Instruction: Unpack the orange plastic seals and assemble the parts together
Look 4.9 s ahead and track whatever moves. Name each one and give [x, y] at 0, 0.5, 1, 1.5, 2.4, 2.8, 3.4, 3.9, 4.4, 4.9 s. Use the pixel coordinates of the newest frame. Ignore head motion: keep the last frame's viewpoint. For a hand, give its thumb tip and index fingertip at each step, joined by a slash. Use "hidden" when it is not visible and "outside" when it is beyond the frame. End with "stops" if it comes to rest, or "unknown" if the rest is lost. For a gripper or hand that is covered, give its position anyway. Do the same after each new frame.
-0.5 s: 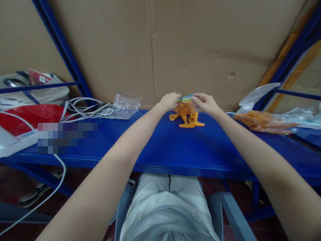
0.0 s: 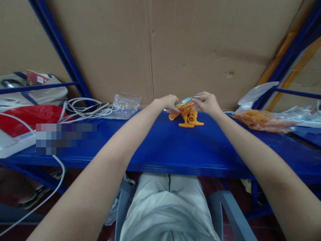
clear plastic bag with colorful header: [187, 105] [191, 99] [192, 96] [194, 95] [189, 99] [191, 85] [189, 59] [176, 93] [173, 105] [179, 106]
batch of orange plastic seals: [186, 110] [187, 105] [187, 105] [186, 107] [186, 109] [185, 117] stops
left hand: [178, 112]/[176, 108] [176, 101]/[174, 99] [178, 96]/[179, 96] [175, 96]/[177, 97] [172, 108]/[174, 110] [177, 89]/[176, 92] [162, 58]/[163, 58] [154, 88]/[160, 94] [159, 103]/[159, 105] [166, 102]/[162, 105]
right hand: [190, 99]/[195, 103] [200, 91]/[202, 93] [203, 85]/[205, 88] [203, 82]/[206, 88] [191, 100]/[195, 103] [197, 78]/[197, 85] [201, 51]/[203, 57] [195, 84]/[194, 94] [181, 104]/[189, 99] [189, 99]/[191, 101]

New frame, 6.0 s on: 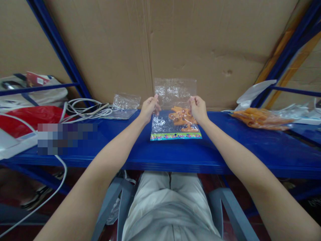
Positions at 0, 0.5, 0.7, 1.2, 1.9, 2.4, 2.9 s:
clear plastic bag with colorful header: [176, 109] [174, 112] [179, 102] [192, 97] [183, 91] [188, 88] [189, 99]
left hand: [159, 94]/[157, 102] [158, 92]/[157, 104] [156, 88]/[162, 105] [178, 107]/[180, 121] [171, 102]/[176, 114] [169, 102]/[173, 107] [163, 115]/[173, 100]
right hand: [188, 93]/[189, 101] [185, 96]/[188, 103] [195, 92]/[195, 100] [207, 99]/[206, 99] [198, 96]/[198, 100] [204, 97]/[204, 98] [202, 99]/[200, 100]

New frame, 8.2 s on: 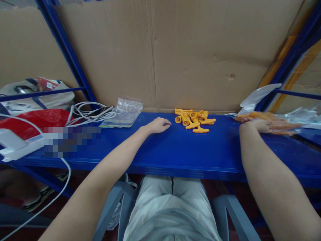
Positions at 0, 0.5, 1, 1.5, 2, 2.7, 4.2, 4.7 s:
clear plastic bag with colorful header: hidden [265, 116] [228, 111] [190, 106] [182, 112] [177, 112] stops
batch of orange plastic seals: hidden [262, 118] [227, 112] [188, 105] [181, 112] [176, 113] stops
left hand: [168, 125]/[172, 125] [168, 125]/[172, 124] [168, 124]/[172, 121] [167, 122]/[165, 103] [162, 122]/[165, 110] [162, 121]/[163, 121] [169, 112]/[170, 112] [171, 114]/[171, 111]

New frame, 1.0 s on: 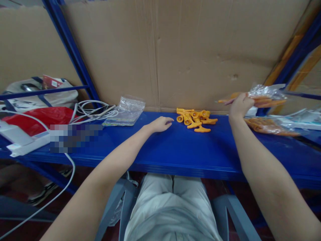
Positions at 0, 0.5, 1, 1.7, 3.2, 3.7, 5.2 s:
clear plastic bag with colorful header: [230, 111] [192, 105] [184, 112] [179, 112] stops
batch of orange plastic seals: [229, 112] [190, 105] [183, 112] [178, 112] stops
left hand: [170, 124]/[174, 120] [168, 121]/[167, 102] [164, 122]/[167, 110] [164, 120]/[164, 120] [171, 111]/[172, 111] [173, 114]/[173, 110] [169, 109]/[170, 109]

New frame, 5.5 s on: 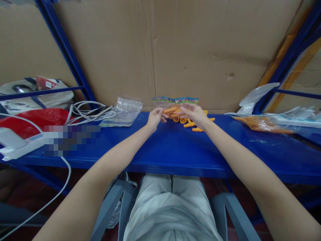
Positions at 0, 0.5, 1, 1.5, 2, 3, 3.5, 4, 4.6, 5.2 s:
clear plastic bag with colorful header: [175, 107] [176, 109] [176, 109] [173, 106] [173, 100] [184, 101] [173, 110] [176, 107] [172, 109] [172, 112]
left hand: [164, 107]/[166, 110] [170, 111]/[169, 110] [171, 109]/[169, 111] [170, 106]/[170, 110] unknown
right hand: [178, 106]/[179, 106] [178, 109]/[179, 111] [180, 108]/[179, 109] [187, 105]/[178, 99] [184, 103]/[177, 93] [192, 97]/[195, 101] [182, 101]/[184, 108] [189, 95]/[184, 105] [182, 100]/[181, 108] [182, 100]/[182, 109]

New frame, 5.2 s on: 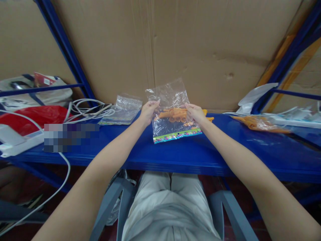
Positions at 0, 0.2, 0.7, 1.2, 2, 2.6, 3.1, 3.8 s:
clear plastic bag with colorful header: [172, 111] [171, 111] [161, 103] [168, 104] [166, 97] [168, 104] [172, 96] [177, 97]
left hand: [161, 99]/[155, 104] [157, 97]/[153, 104] [139, 95]/[144, 100] [146, 103]/[147, 104] [152, 100]/[152, 104] [154, 99]/[157, 104] [149, 97]/[151, 98] [168, 117]/[179, 105]
right hand: [181, 99]/[181, 108] [180, 99]/[179, 108] [187, 94]/[182, 105] [172, 114]/[174, 114] [175, 109]/[179, 113] [184, 107]/[185, 108] [185, 104]/[185, 106] [185, 100]/[183, 101]

